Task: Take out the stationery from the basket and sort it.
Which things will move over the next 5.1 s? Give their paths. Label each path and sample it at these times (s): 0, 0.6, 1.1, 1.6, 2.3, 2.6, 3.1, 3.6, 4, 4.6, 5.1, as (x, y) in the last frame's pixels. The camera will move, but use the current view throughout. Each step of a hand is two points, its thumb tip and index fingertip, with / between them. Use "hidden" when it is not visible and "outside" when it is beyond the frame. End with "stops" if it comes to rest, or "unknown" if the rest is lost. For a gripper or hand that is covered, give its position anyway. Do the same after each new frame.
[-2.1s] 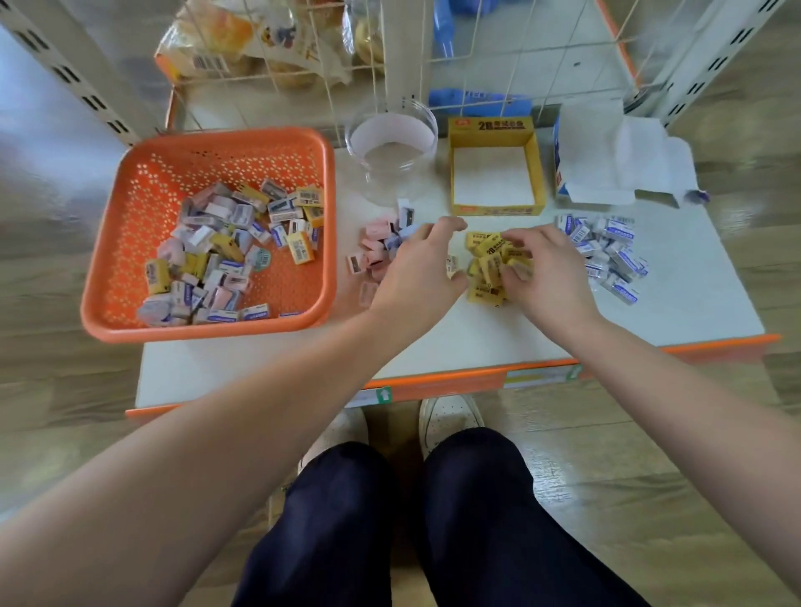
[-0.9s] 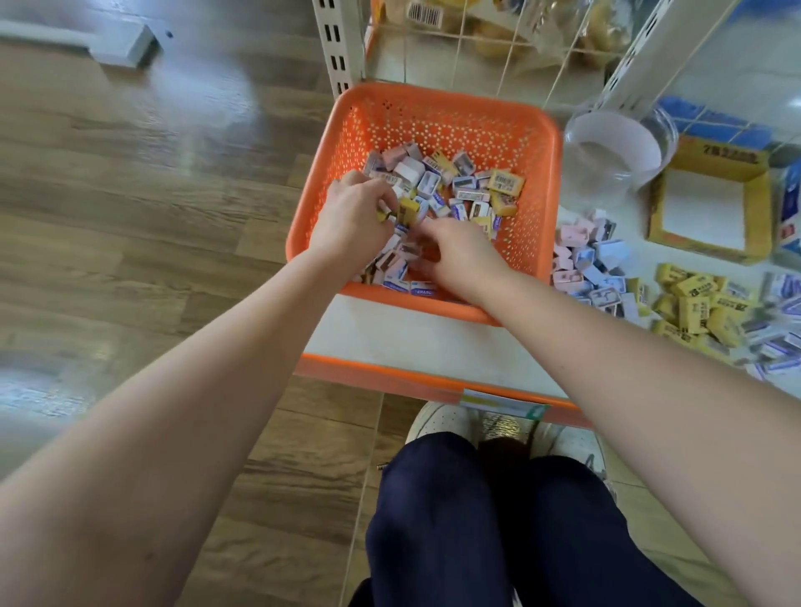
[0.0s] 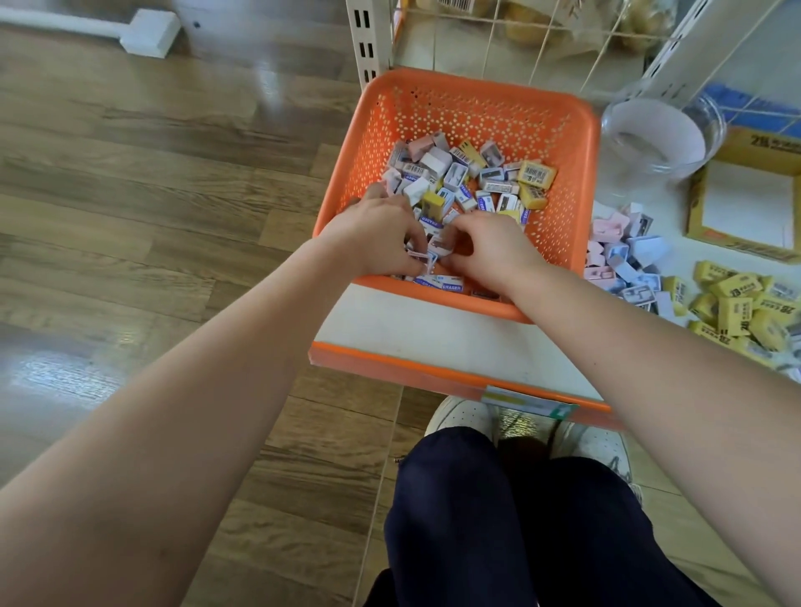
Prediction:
pink pencil sharpener: (418, 254) (423, 213) (545, 189) (633, 263) (610, 259) hidden hidden hidden hidden hidden hidden
pink pencil sharpener: (441, 247) (455, 242) (610, 190) (667, 265) hidden hidden hidden hidden hidden hidden hidden
white eraser with blue stripe: (427, 280) (427, 280) (427, 280) (427, 280) (427, 280) (427, 280) (427, 280) (427, 280) (448, 278) (579, 208) outside
white eraser with blue stripe: (448, 284) (448, 284) (448, 284) (448, 284) (448, 284) (448, 284) (448, 284) (463, 258) (469, 248) (630, 182) outside
left hand: (426, 262)/(427, 247) (430, 209)/(418, 214) (541, 204)/(542, 175) (629, 261)/(625, 235) (559, 203)/(566, 167) (428, 212)/(427, 191) (410, 214)/(425, 202) (428, 258)/(450, 250) (438, 275)/(445, 257) (551, 214)/(547, 183) outside
right hand: (444, 258)/(447, 245) (453, 242)/(452, 230) (610, 204)/(603, 174) (673, 280)/(667, 256) (658, 225)/(650, 203) (541, 204)/(531, 183) (451, 275)/(445, 254) (475, 261)/(480, 257) (483, 251)/(485, 251) (643, 200)/(635, 178) outside

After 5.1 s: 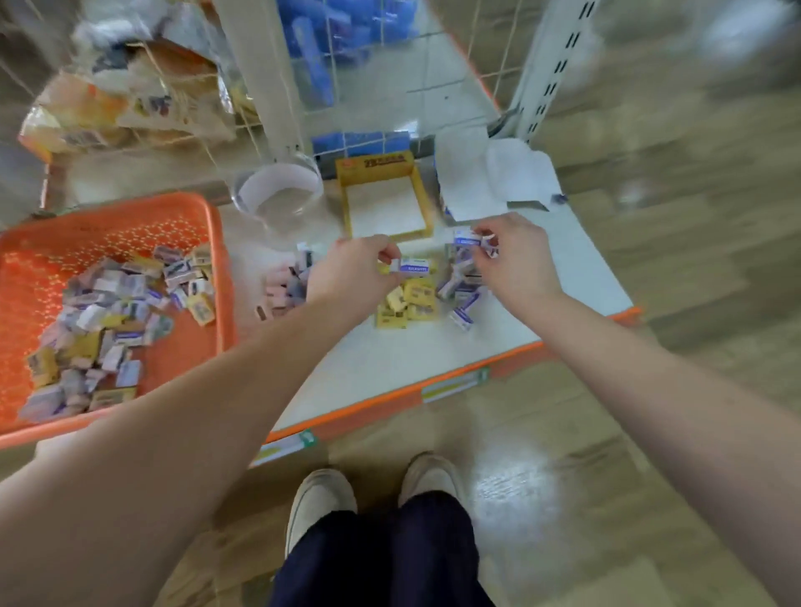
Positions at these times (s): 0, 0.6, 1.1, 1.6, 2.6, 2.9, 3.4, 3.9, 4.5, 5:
white eraser with blue stripe: (412, 267) (478, 276) hidden hidden hidden hidden hidden hidden hidden hidden
white eraser with blue stripe: (469, 239) (504, 282) hidden hidden hidden hidden hidden hidden hidden hidden
pile of white and blue erasers: (466, 280) (466, 280) (468, 273) (486, 264) (499, 264) (493, 280) (490, 288) (506, 282) stops
pile of yellow erasers: (408, 299) (408, 299) (408, 299) (408, 283) (412, 274) (412, 274) (413, 275) (391, 282) (398, 282) (403, 277)
left hand: (401, 267)/(400, 255) (459, 272)/(462, 258) (432, 294)/(426, 252) (436, 307)/(428, 250) (447, 290)/(427, 238) (431, 292)/(403, 245) (420, 286)/(390, 233) (365, 303)/(364, 267) (384, 295)/(381, 239) (434, 314)/(421, 255)
right hand: (478, 247)/(472, 230) (520, 290)/(509, 271) (461, 296)/(463, 248) (473, 296)/(471, 275) (458, 277)/(457, 251) (467, 245)/(474, 216) (471, 247)/(459, 236) (369, 323)/(367, 267) (389, 304)/(413, 234) (452, 284)/(435, 237)

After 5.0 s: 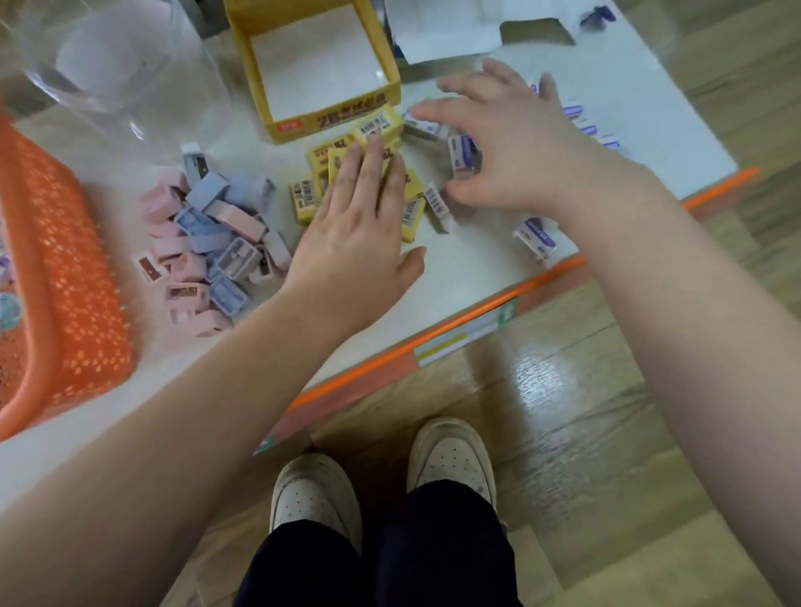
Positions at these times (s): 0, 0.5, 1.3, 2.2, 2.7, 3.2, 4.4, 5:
pile of white and blue erasers: (528, 169) (519, 160) (502, 161) (502, 155) (510, 158) (507, 160) (512, 126) (512, 126)
pile of yellow erasers: (359, 175) (347, 164) stops
left hand: (424, 233)/(391, 137) (463, 208)/(447, 171) (465, 204)/(454, 95) (474, 195)/(470, 101) (454, 172)/(444, 181) (486, 199)/(500, 170) outside outside
right hand: (447, 182)/(411, 103) (526, 133)/(545, 73) (537, 137)/(543, 110) (547, 126)/(545, 114) (581, 119)/(565, 109) (578, 119)/(566, 117) outside outside

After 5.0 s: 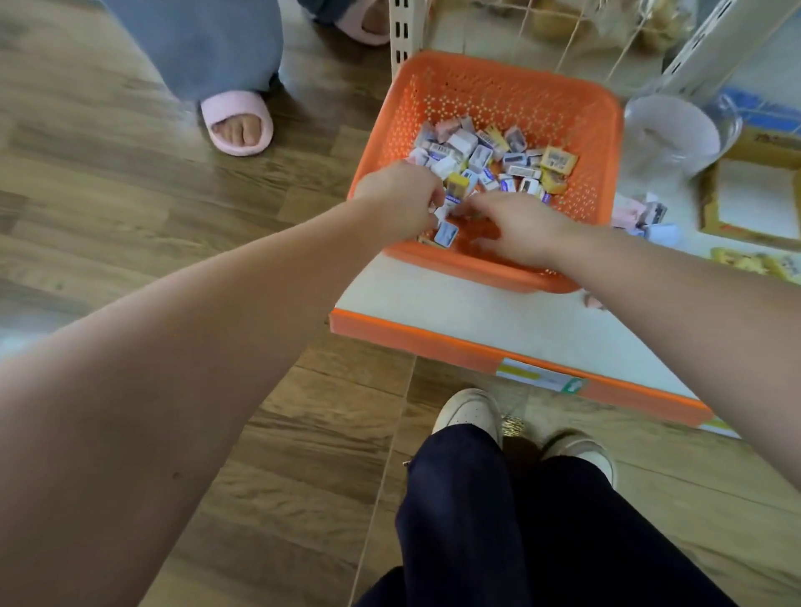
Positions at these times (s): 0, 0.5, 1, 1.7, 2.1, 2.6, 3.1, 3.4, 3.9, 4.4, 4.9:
pale blue pencil sharpener: hidden (440, 211) (463, 198) (645, 245) (650, 237) hidden hidden hidden hidden hidden hidden
blue pencil sharpener: (446, 234) (449, 237) (513, 192) (678, 247) (677, 238) hidden hidden hidden hidden hidden hidden
yellow eraser: (457, 185) (457, 185) (457, 185) (457, 185) (457, 185) (457, 185) (457, 185) (457, 185) (460, 188) (538, 163) (741, 238)
yellow eraser: (526, 210) (526, 210) (526, 210) (526, 210) (526, 210) (526, 210) (526, 210) (523, 223) (567, 198) (627, 164) (800, 279)
left hand: (433, 208)/(439, 193) (440, 221)/(457, 190) (470, 218)/(464, 184) (641, 252)/(659, 220) (646, 240)/(660, 214) (500, 190)/(507, 163) (448, 193)/(456, 154) (446, 193)/(457, 169) (467, 189)/(464, 174) (556, 172)/(544, 153) (732, 248)/(737, 232)
right hand: (470, 241)/(453, 209) (452, 244)/(439, 230) (506, 210)/(503, 182) (677, 261)/(676, 223) (679, 263)/(678, 226) (644, 199)/(631, 176) (522, 214)/(515, 180) (538, 218)/(529, 195) (529, 220)/(528, 205) (621, 187)/(626, 131) (793, 294)/outside

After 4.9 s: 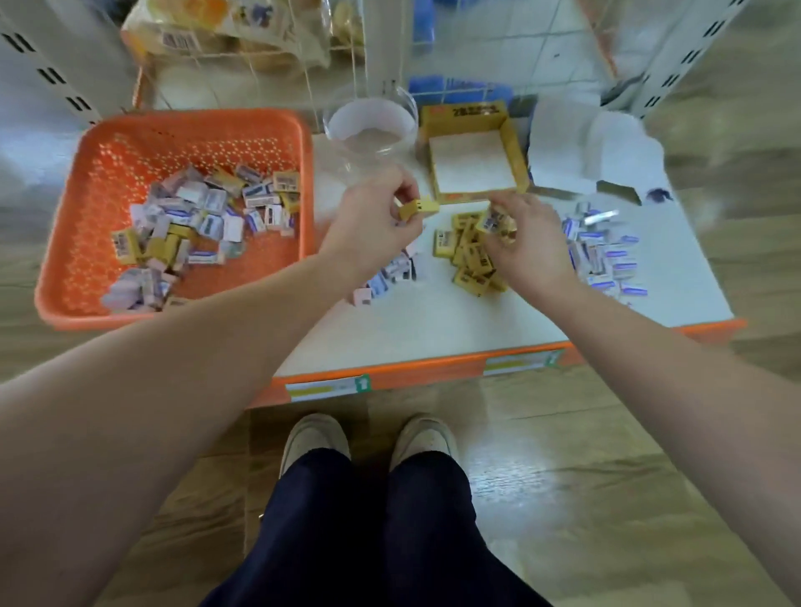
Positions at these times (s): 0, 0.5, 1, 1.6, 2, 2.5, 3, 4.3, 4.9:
yellow eraser: (419, 208) (463, 253) hidden hidden hidden hidden hidden hidden hidden
yellow eraser: (493, 221) (495, 259) stops
blue pencil sharpener: hidden hidden hidden hidden (200, 225) (200, 225) (206, 231) (217, 189) (357, 229)
white pencil sharpener: (233, 228) (233, 228) (233, 228) (233, 228) (233, 228) (232, 235) hidden (309, 144) (383, 232)
left hand: (418, 218)/(415, 204) (464, 263)/(465, 249) (433, 235)/(436, 220) (202, 233)/(192, 208) (167, 250)/(164, 221) (196, 229)/(193, 202) (199, 236)/(200, 212) (219, 197)/(213, 169) (356, 226)/(363, 206)
right hand: (492, 237)/(487, 195) (484, 268)/(500, 238) (478, 270)/(497, 228) (299, 227)/(299, 190) (230, 234)/(226, 200) (251, 257)/(222, 224) (244, 235)/(238, 219) (300, 159)/(296, 124) (389, 243)/(377, 214)

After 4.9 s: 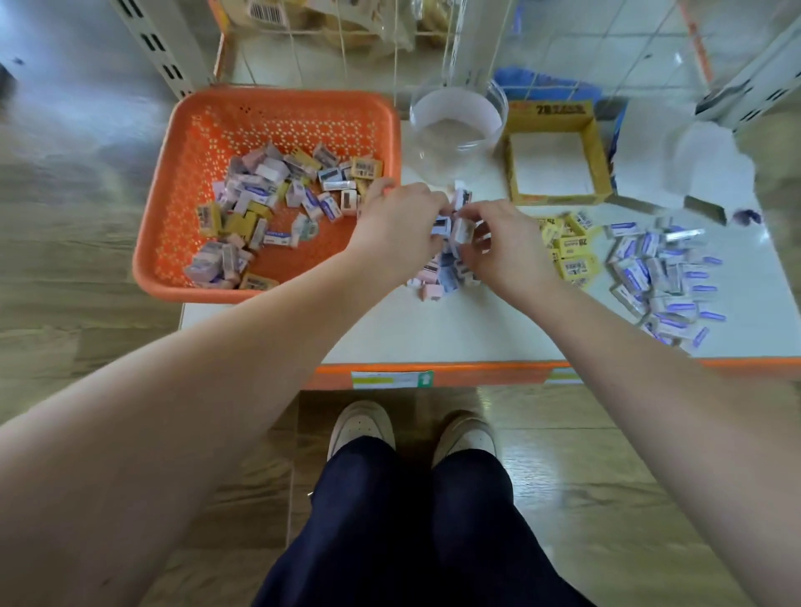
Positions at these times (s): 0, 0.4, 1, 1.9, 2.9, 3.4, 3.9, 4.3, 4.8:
white pencil sharpener: (462, 232) (447, 257) hidden hidden hidden hidden hidden hidden hidden
white eraser with blue stripe: (278, 238) (278, 238) (278, 238) (278, 238) (266, 209) (273, 170) (562, 207) (645, 250) hidden
white eraser with blue stripe: hidden hidden hidden hidden (293, 200) (364, 157) (655, 218) (694, 265) hidden
left hand: (440, 224)/(447, 203) (436, 228)/(437, 209) (290, 192)/(292, 173) (259, 238)/(272, 226) (270, 211)/(255, 196) (282, 183)/(273, 159) (556, 219)/(561, 194) (641, 248)/(645, 229) (592, 183)/(595, 159)
right hand: (469, 244)/(458, 212) (455, 270)/(453, 237) (410, 202)/(401, 177) (325, 239)/(302, 192) (316, 227)/(308, 208) (370, 164)/(354, 131) (669, 231)/(658, 207) (711, 278)/(701, 256) (701, 254)/(691, 221)

